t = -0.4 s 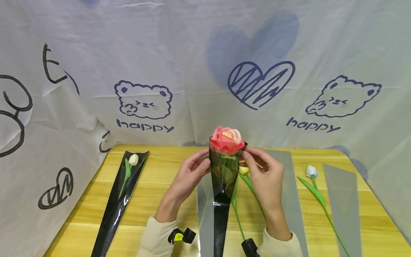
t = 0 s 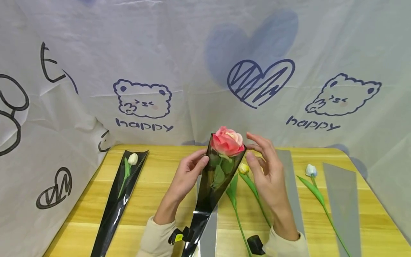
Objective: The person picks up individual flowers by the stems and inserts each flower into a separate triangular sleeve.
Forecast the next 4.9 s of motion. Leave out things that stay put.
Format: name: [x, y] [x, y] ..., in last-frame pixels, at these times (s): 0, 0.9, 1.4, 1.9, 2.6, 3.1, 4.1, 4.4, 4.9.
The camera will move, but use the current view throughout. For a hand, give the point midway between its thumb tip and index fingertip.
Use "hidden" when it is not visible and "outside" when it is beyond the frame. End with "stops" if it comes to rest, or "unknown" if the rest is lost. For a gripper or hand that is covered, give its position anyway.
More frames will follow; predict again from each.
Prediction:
pink rose: [223, 161] [220, 169] [222, 169] [219, 175] [174, 173] [172, 174] [168, 176] stops
black triangular sleeve: [210, 193] [199, 189] [200, 190] [201, 191] [161, 198] [159, 199] [154, 203] stops
white tulip: [234, 202] [234, 202] [234, 202] [234, 202] [234, 202] [234, 202] [235, 203] [234, 202] [240, 190]
clear triangular sleeve: [211, 223] [211, 223] [211, 223] [211, 223] [211, 223] [211, 223] [214, 204] [210, 202] [212, 200]
left hand: [209, 153] [211, 156] [213, 155] [215, 152] [170, 154] unknown
right hand: [244, 144] [236, 152] [237, 154] [235, 156] [252, 150] [249, 155] [237, 208] [234, 208] [240, 193]

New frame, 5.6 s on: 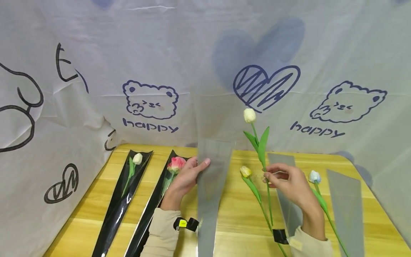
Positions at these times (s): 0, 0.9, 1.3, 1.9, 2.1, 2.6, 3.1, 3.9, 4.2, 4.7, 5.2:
white tulip: [264, 164] [309, 135] [313, 135] [262, 144] [254, 148] [248, 156] [251, 153] [250, 167] [248, 169] [240, 175] [236, 180]
left hand: [210, 158] [219, 167] [223, 168] [226, 167] [227, 166] [228, 166] [226, 167] [224, 175] [227, 174] [236, 171] [236, 170]
right hand: [260, 170] [287, 146] [284, 147] [248, 153] [243, 156] [237, 161] [260, 148] [274, 147] [270, 148] [258, 152] [247, 161]

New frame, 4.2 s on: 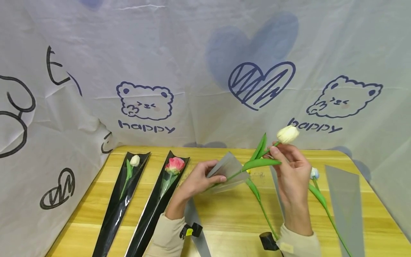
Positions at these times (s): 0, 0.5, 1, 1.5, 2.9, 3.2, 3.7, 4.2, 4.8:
white tulip: [245, 168] [237, 175] [233, 180] [234, 175] [225, 167] [232, 169] [230, 168] [231, 166] [234, 167]
clear triangular sleeve: [210, 189] [211, 195] [211, 194] [214, 184] [214, 192] [224, 187] [226, 185] [230, 181] [235, 182]
left hand: [224, 174] [234, 170] [234, 169] [230, 178] [224, 167] [221, 164] [214, 158] [212, 154] [230, 173]
right hand: [267, 146] [255, 151] [245, 160] [251, 155] [239, 160] [243, 157] stops

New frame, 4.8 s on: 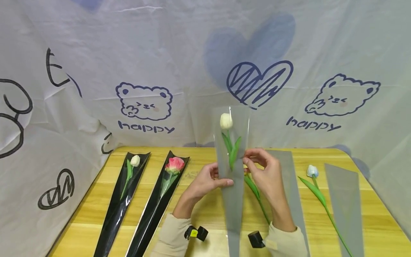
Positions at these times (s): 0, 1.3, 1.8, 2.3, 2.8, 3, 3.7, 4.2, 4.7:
white tulip: [232, 166] [216, 187] [216, 183] stops
clear triangular sleeve: [232, 180] [215, 202] [217, 206] stops
yellow tulip: [258, 197] [258, 197] [259, 199] [277, 187] [319, 184] [323, 185] [317, 179] [296, 171] [290, 171]
clear triangular sleeve: [291, 193] [291, 193] [291, 193] [291, 193] [291, 193] [304, 205] [271, 198] [237, 198] [234, 197]
left hand: [229, 172] [201, 189] [209, 182] [235, 180] [270, 174] [275, 178] [247, 169] [220, 165] [219, 165]
right hand: [241, 156] [263, 172] [256, 203] [276, 190] [310, 185] [315, 185] [309, 182] [290, 175] [283, 174]

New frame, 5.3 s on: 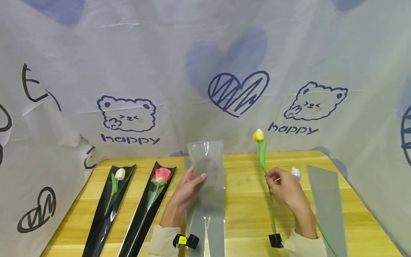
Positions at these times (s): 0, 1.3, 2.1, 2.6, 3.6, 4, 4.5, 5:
yellow tulip: [265, 172] [264, 147] [302, 136] [260, 141] [237, 169] [237, 174] [237, 174] [234, 172]
clear triangular sleeve: [210, 194] [212, 194] [208, 192] [207, 190] [194, 185] [204, 184] [214, 185] [213, 190]
left hand: [204, 165] [207, 178] [218, 179] [220, 178] [220, 175] [222, 177] [226, 179] [223, 178]
right hand: [262, 175] [259, 154] [281, 145] [250, 151] [232, 171] [232, 176] [232, 177] [247, 161]

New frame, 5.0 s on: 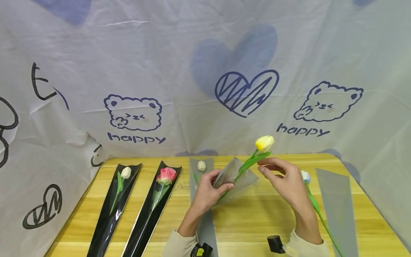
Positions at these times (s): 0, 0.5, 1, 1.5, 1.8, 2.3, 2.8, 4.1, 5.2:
yellow tulip: [240, 173] [237, 168] [245, 173] [238, 182] [238, 184] [242, 180] [238, 187] [239, 177] [236, 171]
clear triangular sleeve: [222, 198] [218, 195] [224, 192] [222, 201] [222, 203] [224, 195] [223, 200] [237, 197] [236, 191]
left hand: [229, 180] [225, 175] [230, 178] [232, 176] [234, 179] [234, 189] [235, 190] [221, 176] [226, 173]
right hand: [254, 163] [258, 154] [261, 153] [250, 162] [250, 166] [261, 161] [255, 170] [247, 162] [245, 164]

